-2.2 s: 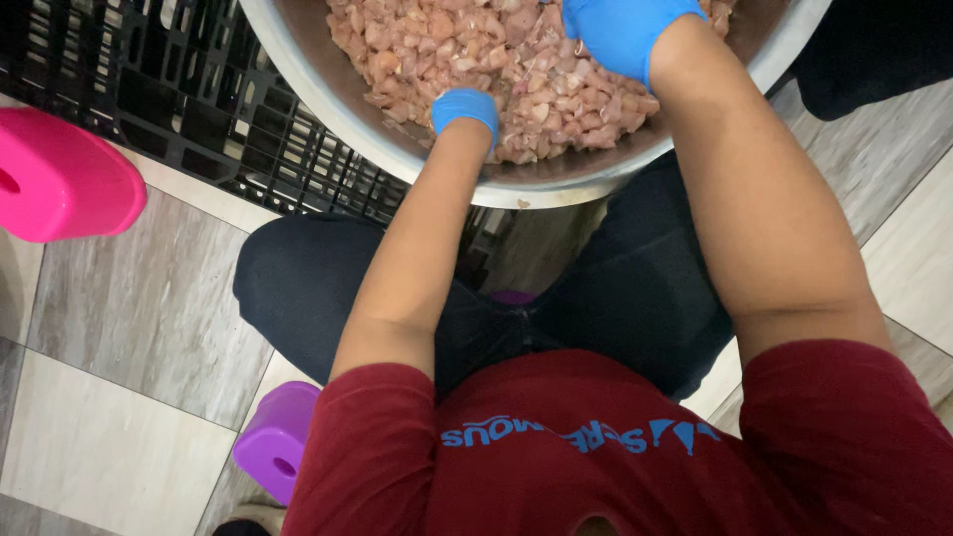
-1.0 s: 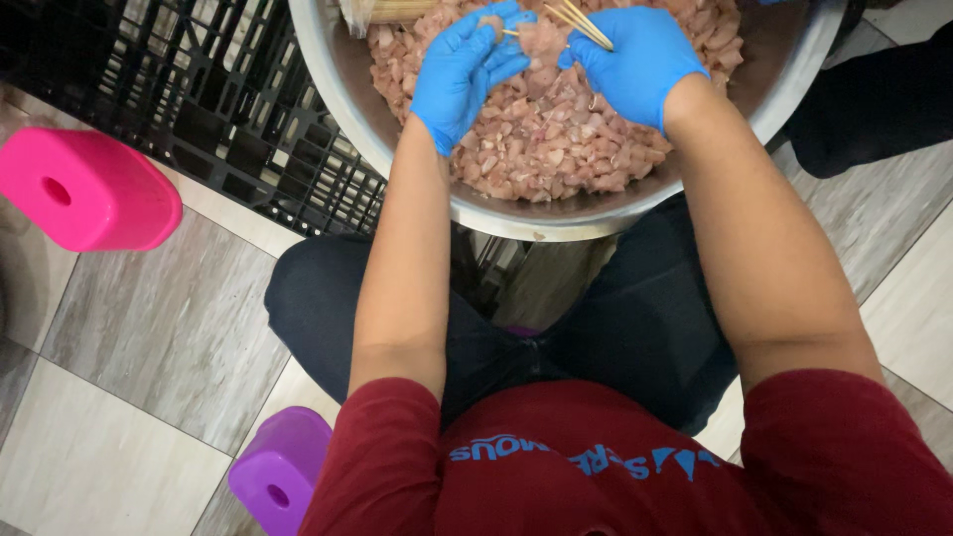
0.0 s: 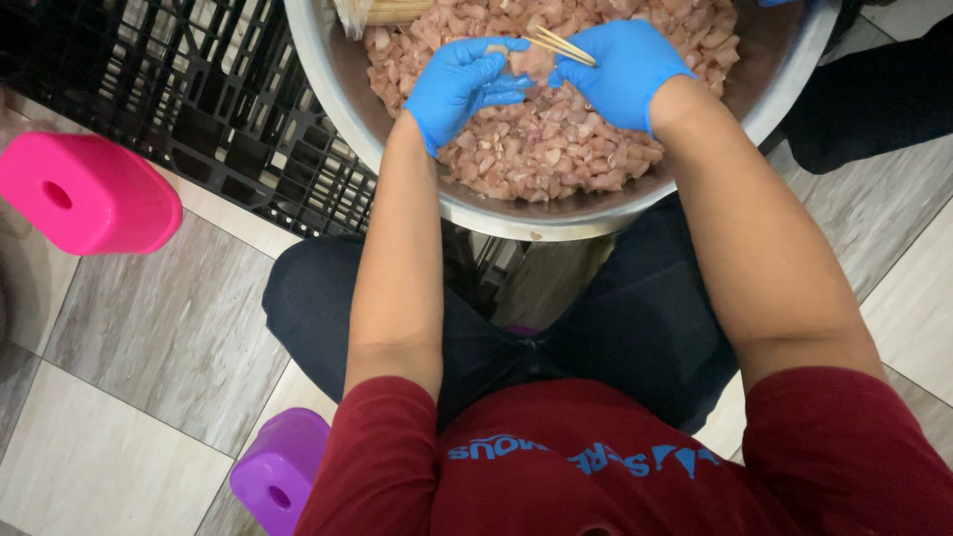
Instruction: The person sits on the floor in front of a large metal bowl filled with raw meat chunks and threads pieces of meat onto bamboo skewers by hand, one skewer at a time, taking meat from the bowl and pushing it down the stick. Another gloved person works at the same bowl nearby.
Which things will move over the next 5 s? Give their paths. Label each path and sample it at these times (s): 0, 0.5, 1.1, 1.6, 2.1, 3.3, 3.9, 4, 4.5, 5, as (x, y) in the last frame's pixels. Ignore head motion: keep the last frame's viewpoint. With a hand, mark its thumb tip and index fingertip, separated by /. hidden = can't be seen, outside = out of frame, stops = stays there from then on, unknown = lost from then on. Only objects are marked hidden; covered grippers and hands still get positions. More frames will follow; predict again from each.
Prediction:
bunch of bamboo skewers: (566, 48) (542, 32) (492, 89) (574, 72) outside (572, 58) (563, 63) (562, 61) (558, 62) (554, 63)
bamboo skewer with meat: (529, 61) (488, 39) (457, 69) hidden hidden hidden hidden hidden hidden hidden
raw meat chunk: hidden hidden hidden hidden hidden (484, 76) (469, 56) (470, 56) (457, 49) (474, 58)
left hand: (501, 57)/(521, 46) outside/(462, 15) outside/(417, 47) (526, 108)/(519, 107) (571, 149)/(566, 132) (479, 84)/(495, 74) (463, 67)/(473, 52) (463, 67)/(473, 51) (453, 62)/(461, 48) (469, 67)/(481, 55)
right hand: (565, 70)/(566, 67) (526, 55)/(522, 75) (498, 99)/(496, 100) (578, 96)/(590, 88) outside (568, 83)/(564, 78) (549, 86)/(540, 94) (547, 85)/(538, 96) (541, 86)/(534, 97) (537, 88)/(530, 96)

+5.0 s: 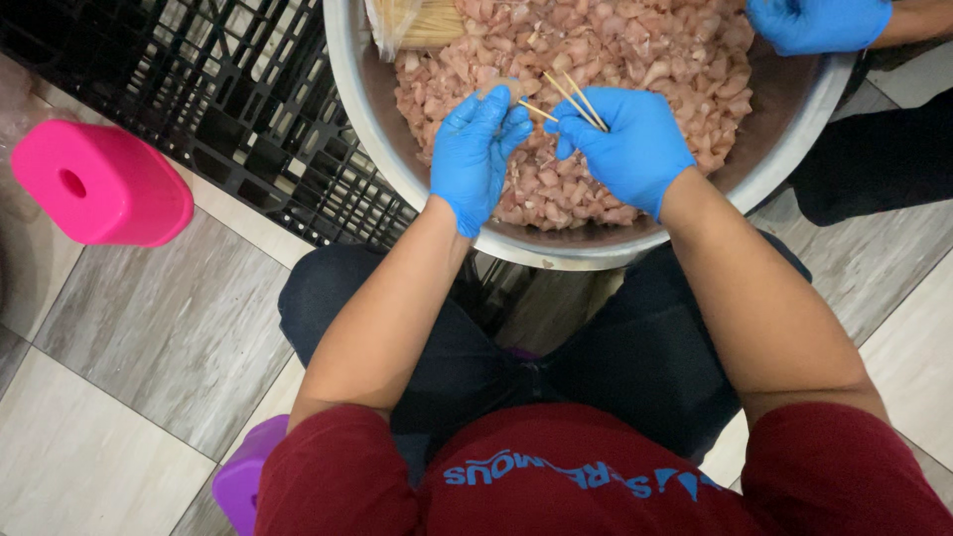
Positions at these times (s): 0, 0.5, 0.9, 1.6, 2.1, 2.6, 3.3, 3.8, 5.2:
bunch of bamboo skewers: (579, 103) (572, 108) (580, 96) (549, 115) (546, 116) (545, 115) (521, 114) (504, 130) hidden
bamboo skewer with meat: (538, 110) (531, 116) (543, 98) (520, 122) (516, 122) (517, 122) (496, 119) (478, 128) hidden
raw meat chunk: (500, 89) (530, 113) (546, 99) (523, 122) (519, 124) (520, 122) (498, 120) (478, 128) hidden
small pale meat chunk: hidden hidden (490, 86) (481, 97) (477, 94) (484, 95) (477, 94) (462, 105) hidden
left hand: (495, 97)/(507, 87) (531, 118)/(540, 117) (478, 89)/(495, 57) (467, 80)/(490, 59) (461, 84)/(485, 66) (474, 90)/(496, 76) (459, 88)/(493, 73) (436, 85)/(459, 85) (491, 170)/(483, 162)
right hand: (560, 124)/(553, 130) (559, 130)/(551, 138) (571, 121)/(562, 125) (551, 139)/(540, 135) (548, 144)/(535, 146) (543, 142)/(535, 145) (521, 144)/(513, 149) (507, 160)/(512, 148) (575, 104)/(566, 131)

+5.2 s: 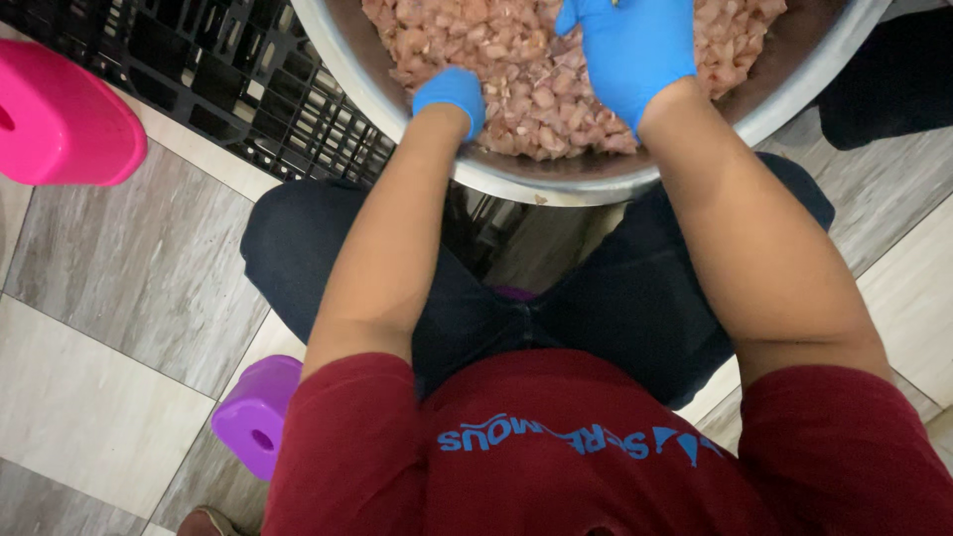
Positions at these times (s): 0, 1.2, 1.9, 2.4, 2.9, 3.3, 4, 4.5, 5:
left hand: (480, 85)/(470, 75) (495, 87)/(485, 72) outside outside outside outside outside outside outside
right hand: outside/(568, 29) outside outside outside (540, 14)/outside (532, 14)/(538, 2) (516, 17)/(521, 2) (520, 18)/(522, 7) outside/(556, 17)

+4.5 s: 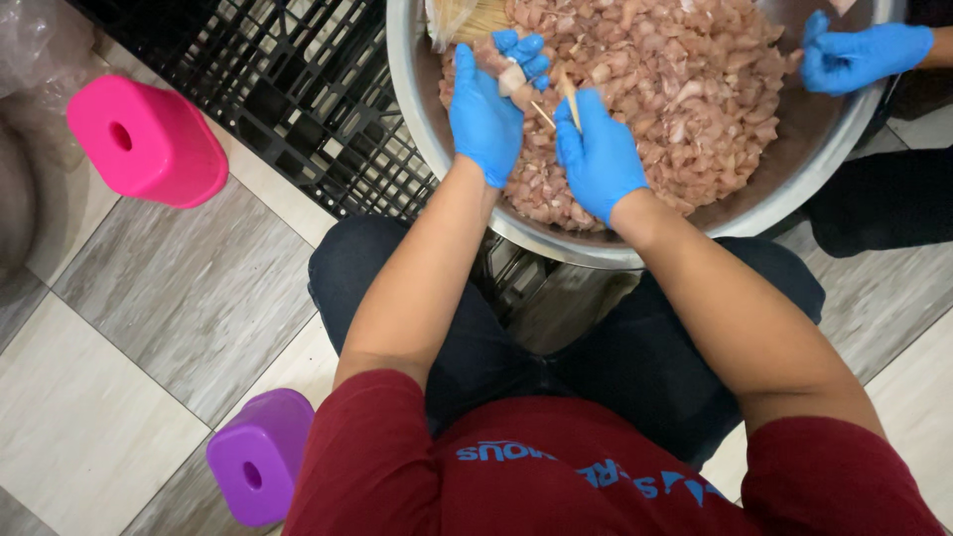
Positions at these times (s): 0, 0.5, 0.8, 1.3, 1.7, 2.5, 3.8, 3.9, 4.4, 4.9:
bunch of bamboo skewers: (572, 101) (601, 90) (625, 114) hidden hidden (517, 295) hidden hidden hidden hidden
bamboo skewer with meat: (515, 85) (542, 71) (597, 115) hidden hidden hidden hidden hidden hidden hidden
pale raw meat strip: hidden hidden hidden hidden hidden hidden hidden (360, 73) (412, 87) (472, 57)
left hand: (467, 47)/(509, 40) (456, 29)/(472, 15) (494, 34)/(505, 38) (578, 84)/(570, 90) (597, 211)/(597, 190) (623, 154)/(618, 162) (334, 80)/(348, 85) (348, 76)/(366, 82) (413, 93)/(428, 88) (471, 61)/(487, 50)
right hand: (562, 126)/(564, 119) (594, 118)/(588, 129) (616, 122)/(623, 137) (568, 3)/(582, 10) (549, 220)/(555, 205) (591, 251)/(603, 228) (402, 283)/(400, 296) (398, 288)/(397, 302) (406, 298)/(400, 310) (537, 177)/(545, 173)

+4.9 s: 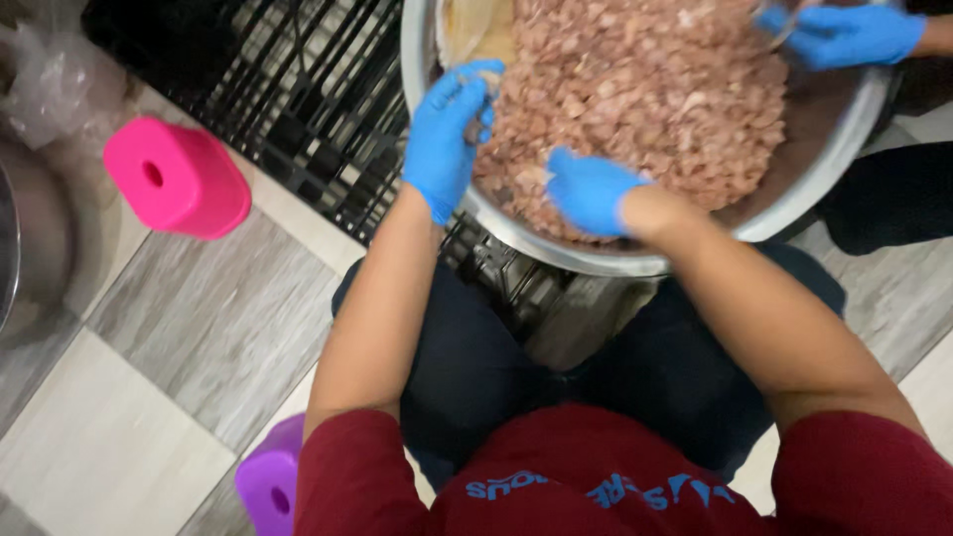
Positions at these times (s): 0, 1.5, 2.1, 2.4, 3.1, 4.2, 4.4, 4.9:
bunch of bamboo skewers: hidden (597, 151) (598, 146) (618, 124) (600, 146) (645, 141) (642, 143) (630, 146)
bamboo skewer with meat: hidden (576, 143) (577, 138) (584, 108) (566, 131) (597, 130) (595, 135) (588, 132)
pale raw meat strip: (485, 82) (539, 146) (543, 118) (586, 108) (570, 132) (601, 131) (598, 135) (591, 131)
pink raw meat chunk: hidden hidden hidden (523, 128) (516, 122) (537, 142) (538, 146) (547, 144)
left hand: (485, 86)/(500, 74) (565, 150)/(568, 138) (549, 127)/(556, 119) (515, 111)/(536, 92) (494, 96)/(530, 90) (547, 112)/(565, 119) (551, 118)/(569, 124) (545, 111)/(570, 117)
right hand: (552, 192)/(559, 188) (604, 161)/(609, 156) (591, 156)/(599, 148) (606, 138)/(607, 130) (586, 159)/(583, 168) (633, 143)/(626, 140) (631, 147)/(621, 142) (621, 146)/(614, 142)

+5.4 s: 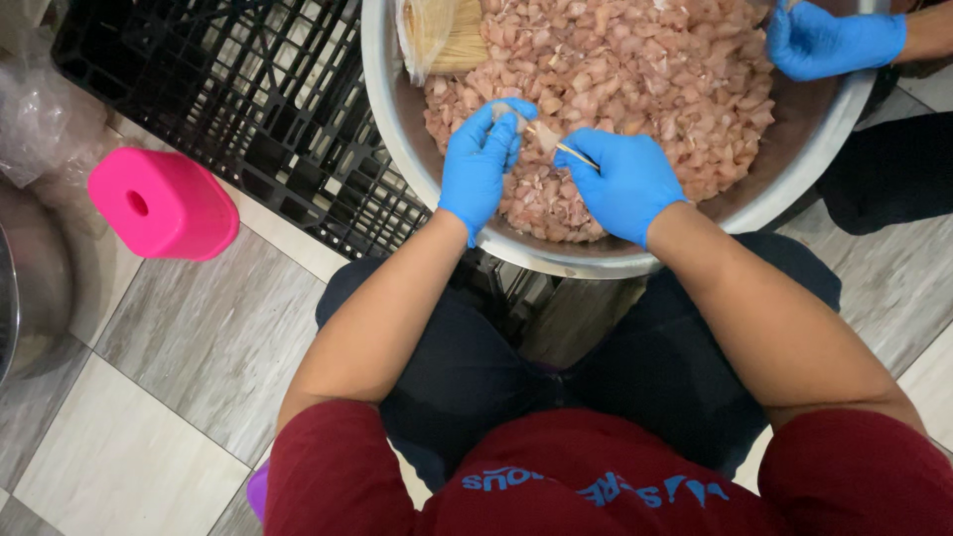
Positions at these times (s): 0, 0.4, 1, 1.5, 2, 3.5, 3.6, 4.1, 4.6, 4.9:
bunch of bamboo skewers: (576, 155) (576, 155) (593, 143) (579, 159) (579, 157) (560, 165) (559, 162) (574, 146) (587, 131) (595, 123)
bamboo skewer with meat: (542, 136) (542, 135) (543, 117) (531, 137) (531, 133) (521, 145) (521, 142) hidden hidden hidden
pale raw meat strip: (546, 138) (549, 141) (556, 124) (545, 142) (545, 139) (528, 151) (528, 149) hidden hidden hidden
pink raw meat chunk: (511, 135) (507, 125) (502, 113) (485, 97) (480, 99) (475, 111) (477, 107) (478, 91) (505, 105) (521, 114)
left hand: (511, 118)/(529, 116) (528, 126)/(546, 121) (491, 121)/(494, 73) (495, 121)/(476, 64) (497, 117)/(481, 68) (502, 124)/(489, 78) (502, 122)/(491, 78) (470, 64)/(480, 52) (522, 83)/(533, 76) (512, 84)/(534, 78)
right hand: (566, 158)/(561, 157) (566, 160)/(558, 163) (575, 148)/(573, 155) (568, 161)/(567, 166) (565, 160)/(565, 164) (550, 167)/(547, 178) (547, 165)/(543, 175) (604, 173)/(614, 171) outside (602, 138)/(602, 138)

